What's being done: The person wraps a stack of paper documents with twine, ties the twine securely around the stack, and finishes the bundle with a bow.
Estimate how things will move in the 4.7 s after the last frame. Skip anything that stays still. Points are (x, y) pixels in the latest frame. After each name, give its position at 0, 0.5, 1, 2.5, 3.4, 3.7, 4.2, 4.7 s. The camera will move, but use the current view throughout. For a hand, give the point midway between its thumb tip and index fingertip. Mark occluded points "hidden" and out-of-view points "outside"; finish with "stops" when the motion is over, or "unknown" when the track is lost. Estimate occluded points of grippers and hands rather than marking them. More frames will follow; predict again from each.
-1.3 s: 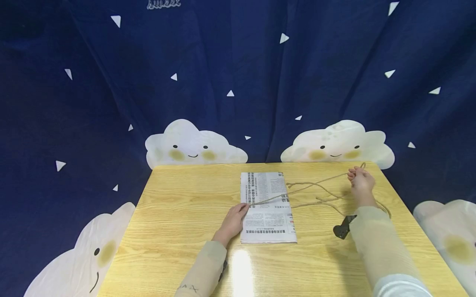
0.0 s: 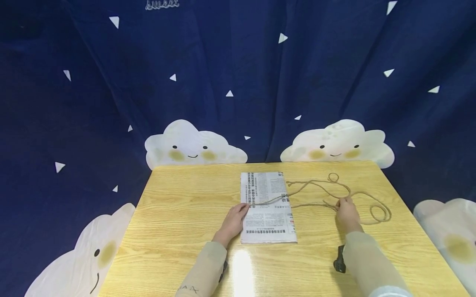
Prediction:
brown twine: (301, 190) (301, 190) (297, 192) (293, 197) (288, 199) (288, 199) (287, 199) (285, 205)
left hand: (249, 210) (249, 210) (249, 209) (249, 209) (253, 207) (263, 216) (260, 220) (246, 223)
right hand: (339, 208) (345, 199) (305, 179) (266, 206) (311, 187) (325, 191) (330, 200) (337, 205)

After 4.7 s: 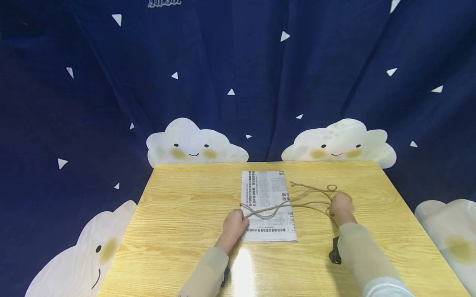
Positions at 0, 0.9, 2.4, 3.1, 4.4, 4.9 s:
brown twine: (286, 204) (277, 209) (275, 210) (275, 210) (268, 209) (268, 213)
left hand: (246, 221) (207, 220) (253, 209) (251, 211) (220, 200) (243, 209)
right hand: (338, 205) (349, 209) (304, 205) (304, 205) (303, 201) (292, 204)

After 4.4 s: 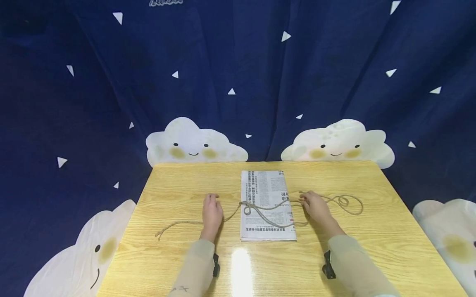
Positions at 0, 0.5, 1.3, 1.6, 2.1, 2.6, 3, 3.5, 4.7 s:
left hand: (220, 200) (243, 209) (220, 203) (213, 204) (234, 203) (234, 206) (227, 199) (217, 202) (244, 198)
right hand: (303, 200) (292, 203) (298, 202) (299, 204) (290, 203) (296, 201) (298, 203) stops

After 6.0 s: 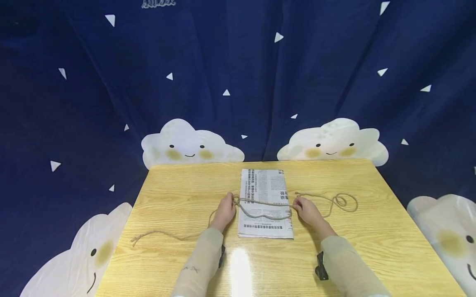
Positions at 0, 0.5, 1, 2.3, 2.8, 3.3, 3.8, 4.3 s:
folded newspaper stack: (265, 204) (263, 204) (260, 204) (260, 205) (259, 206) (261, 210) (258, 212) (258, 215)
brown twine: (262, 203) (260, 204) (257, 203) (259, 213) (258, 215) (253, 215) (253, 205) (252, 206)
left hand: (236, 201) (224, 205) (221, 206) (247, 224) (240, 220) (236, 208) (235, 208) (236, 226)
right hand: (296, 206) (296, 205) (296, 204) (280, 197) (281, 206) (280, 224) (285, 207) (288, 201)

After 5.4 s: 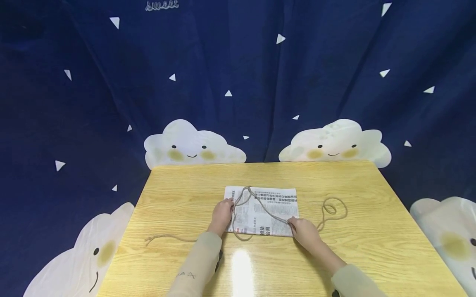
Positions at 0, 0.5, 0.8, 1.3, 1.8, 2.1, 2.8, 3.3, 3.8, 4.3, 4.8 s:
folded newspaper stack: (261, 211) (262, 211) (264, 218) stops
left hand: (235, 205) (228, 201) (227, 203) (226, 209) (224, 213) (221, 212) (234, 217) (240, 213) (236, 210) (242, 207) (233, 210)
right hand: (291, 222) (301, 213) (303, 211) (303, 211) (305, 209) (306, 209) (304, 209) stops

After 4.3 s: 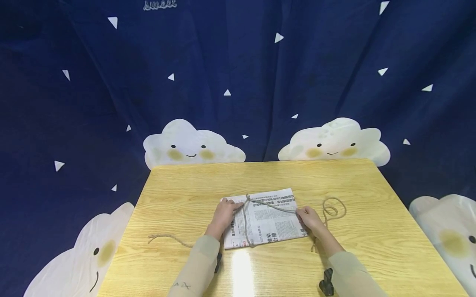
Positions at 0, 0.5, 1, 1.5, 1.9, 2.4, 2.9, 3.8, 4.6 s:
left hand: (241, 207) (233, 210) (236, 217) (238, 213) (235, 214) (234, 221) (235, 212) (237, 218) (227, 219)
right hand: (300, 213) (301, 211) (298, 212) (283, 215) (290, 215) (292, 212) (294, 211) (296, 222) (301, 222)

